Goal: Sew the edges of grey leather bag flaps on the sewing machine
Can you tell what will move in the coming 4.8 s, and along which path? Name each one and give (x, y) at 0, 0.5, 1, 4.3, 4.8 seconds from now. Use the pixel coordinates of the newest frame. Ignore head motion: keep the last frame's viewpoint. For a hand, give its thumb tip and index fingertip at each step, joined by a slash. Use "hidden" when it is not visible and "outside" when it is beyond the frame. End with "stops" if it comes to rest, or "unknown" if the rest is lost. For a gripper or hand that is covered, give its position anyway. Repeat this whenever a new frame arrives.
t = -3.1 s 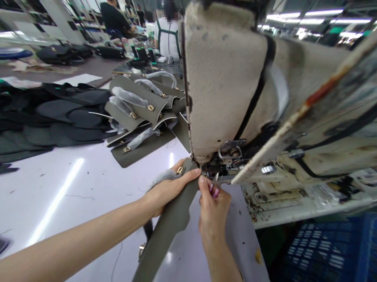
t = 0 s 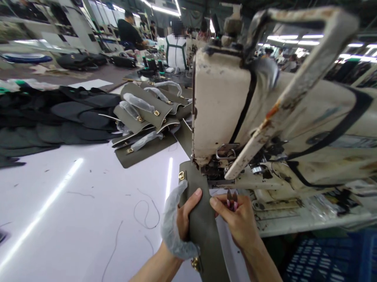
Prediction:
grey leather bag flap with wrapped handle: (203, 223) (203, 207) (201, 199) (189, 192) (190, 187)
pink-handled thread snips: (232, 201) (228, 190) (226, 186) (220, 190) (219, 185)
right hand: (211, 198)/(211, 211) (210, 186)/(210, 195) (211, 178)/(209, 187) (200, 185)/(199, 188) (201, 181)/(200, 184)

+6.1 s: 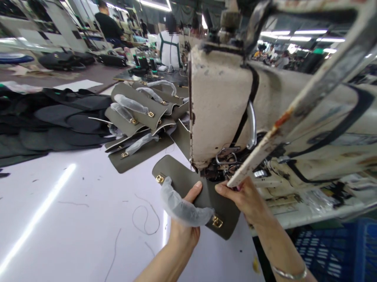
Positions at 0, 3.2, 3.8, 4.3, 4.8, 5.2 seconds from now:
grey leather bag flap with wrapped handle: (196, 196) (183, 154) (181, 157) (170, 160) (159, 189) (155, 203)
pink-handled thread snips: hidden (218, 194) (208, 194) (209, 193) (218, 192) (221, 194)
right hand: (217, 187)/(219, 190) (203, 183)/(198, 194) (197, 182)/(190, 194) (199, 180)/(190, 192) (203, 184)/(207, 204) (204, 188)/(209, 205)

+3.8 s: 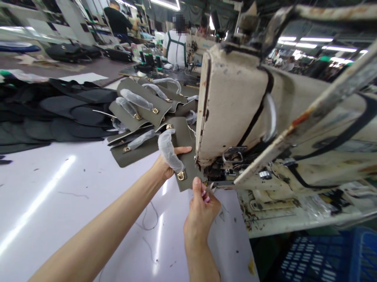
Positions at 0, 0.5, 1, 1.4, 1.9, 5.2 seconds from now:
grey leather bag flap with wrapped handle: (183, 155) (173, 157) (162, 185) (159, 201) (151, 205) (183, 226)
pink-handled thread snips: (207, 193) (209, 192) (218, 191) (221, 194) (224, 195) (218, 192)
right hand: (198, 180)/(190, 192) (200, 179)/(190, 191) (204, 183)/(207, 203) (205, 187)/(208, 204) (206, 189)/(213, 207) (203, 181)/(197, 193)

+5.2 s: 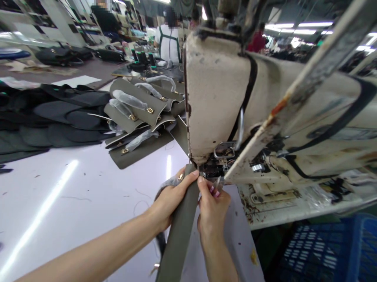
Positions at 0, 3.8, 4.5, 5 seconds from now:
grey leather bag flap with wrapped handle: (180, 223) (171, 167) stops
grey leather bag flap with wrapped handle: hidden outside (175, 260) (169, 212)
pink-handled thread snips: (217, 188) outside (248, 219) (203, 245)
left hand: (199, 174)/(198, 174) (243, 262)/(244, 234) (166, 272)/outside (165, 230)/(171, 221)
right hand: (202, 178)/(196, 190) outside (214, 218)/(215, 216) (183, 242)/(183, 254)

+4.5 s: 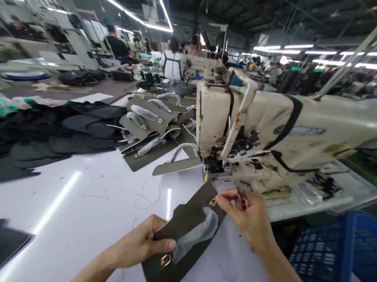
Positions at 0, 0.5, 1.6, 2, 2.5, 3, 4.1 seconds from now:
grey leather bag flap with wrapped handle: (186, 233) (179, 202) (184, 164) (186, 161) (186, 156) (186, 156) (177, 158)
pink-handled thread snips: (242, 200) (207, 228) (218, 195) (217, 184) (216, 181) hidden (209, 183)
left hand: (178, 245)/(173, 256) (176, 213)/(180, 210) (185, 160)/(183, 165) (190, 160)/(187, 162) (190, 156)/(187, 157) (190, 156)/(187, 158) (184, 161)/(181, 162)
right hand: (215, 199)/(216, 200) (191, 224)/(190, 237) (205, 188)/(198, 199) (204, 178)/(197, 189) (203, 174)/(197, 183) unknown

